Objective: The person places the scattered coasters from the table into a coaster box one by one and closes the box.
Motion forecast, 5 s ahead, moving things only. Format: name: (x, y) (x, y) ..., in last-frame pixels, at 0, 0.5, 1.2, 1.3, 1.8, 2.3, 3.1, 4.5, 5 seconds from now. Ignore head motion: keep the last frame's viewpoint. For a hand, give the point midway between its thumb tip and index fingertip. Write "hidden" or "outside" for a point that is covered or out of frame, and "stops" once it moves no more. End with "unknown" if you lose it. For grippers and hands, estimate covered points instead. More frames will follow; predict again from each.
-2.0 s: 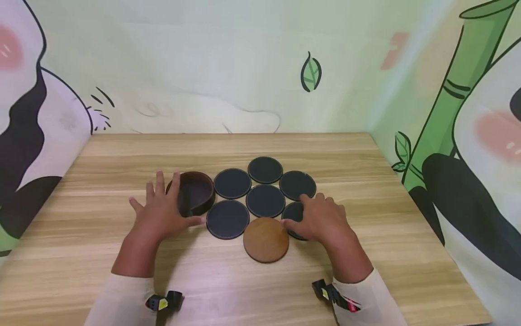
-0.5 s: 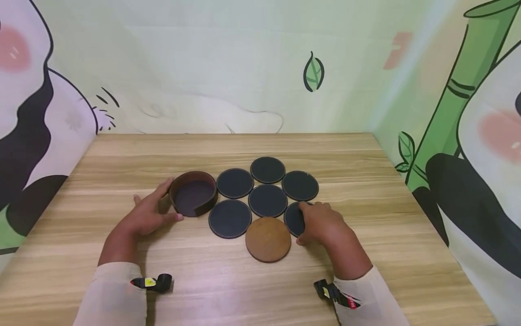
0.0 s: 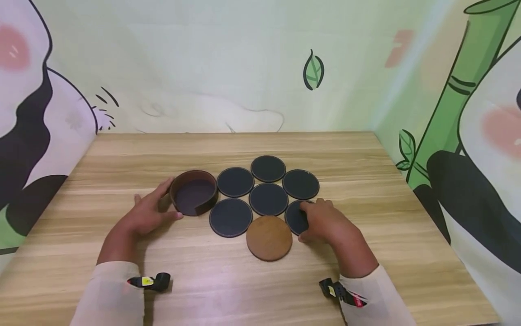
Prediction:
black round coaster: (301, 217) (303, 218) (304, 216) (304, 216) (297, 204) (277, 197) (242, 188) (188, 189) (188, 190)
right hand: (294, 219) (296, 216) (296, 214) (296, 213) (289, 202) (270, 196) (238, 189) (190, 187) (189, 185)

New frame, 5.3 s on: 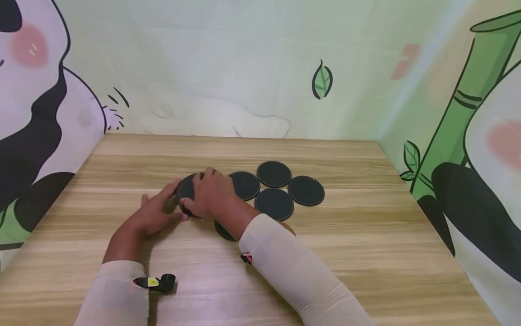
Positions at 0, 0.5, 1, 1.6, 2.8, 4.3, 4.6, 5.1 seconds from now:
right hand: (194, 185) (198, 184) (208, 181) (233, 177) (286, 184) (291, 191) stops

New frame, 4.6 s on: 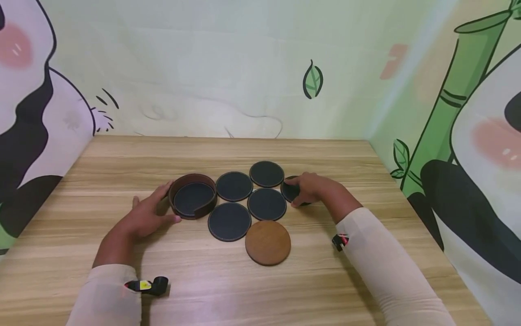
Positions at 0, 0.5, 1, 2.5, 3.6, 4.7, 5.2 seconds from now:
black round coaster: (297, 190) (297, 191) (297, 190) (283, 173) (238, 174) (199, 186) (188, 192)
right hand: (283, 191) (283, 191) (284, 190) (271, 173) (230, 174) (197, 188) (189, 191)

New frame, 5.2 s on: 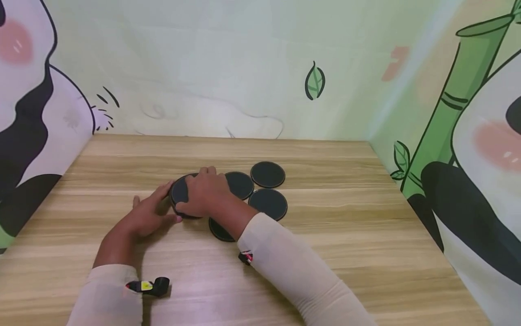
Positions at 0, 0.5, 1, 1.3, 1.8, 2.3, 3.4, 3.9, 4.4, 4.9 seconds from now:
right hand: (190, 190) (187, 190) (192, 187) (197, 182) (213, 168) (233, 162) (256, 177) stops

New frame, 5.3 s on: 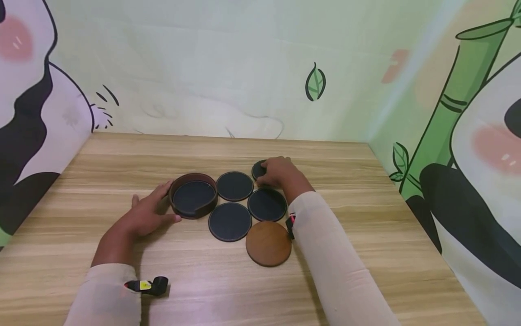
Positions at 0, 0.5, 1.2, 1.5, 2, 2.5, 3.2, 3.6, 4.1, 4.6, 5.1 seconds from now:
black round coaster: (266, 171) (258, 165) (233, 169) (226, 170) (210, 176) (197, 181) (187, 190) (188, 191) (189, 192) (190, 194) (194, 195)
right hand: (257, 172) (249, 167) (227, 171) (220, 172) (207, 180) (195, 187) (187, 191) (188, 189) (188, 190) (190, 188) (203, 180)

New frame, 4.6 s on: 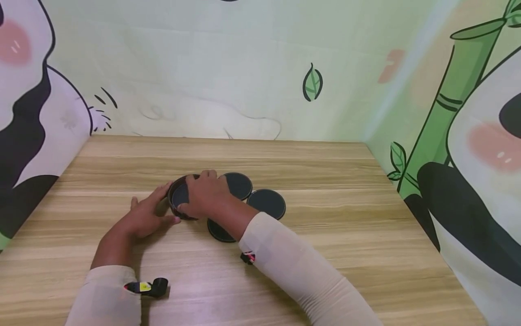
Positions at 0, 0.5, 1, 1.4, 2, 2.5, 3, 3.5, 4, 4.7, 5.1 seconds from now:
black round coaster: (266, 205) (266, 205) (266, 205) (266, 205) (266, 205) (268, 205) (267, 206) (269, 206) (270, 205) (271, 200) (268, 192)
right hand: (189, 189) (201, 181) (223, 181) (237, 188) (252, 200) (256, 205) (257, 208) (259, 209) (257, 204) (257, 198) (256, 191)

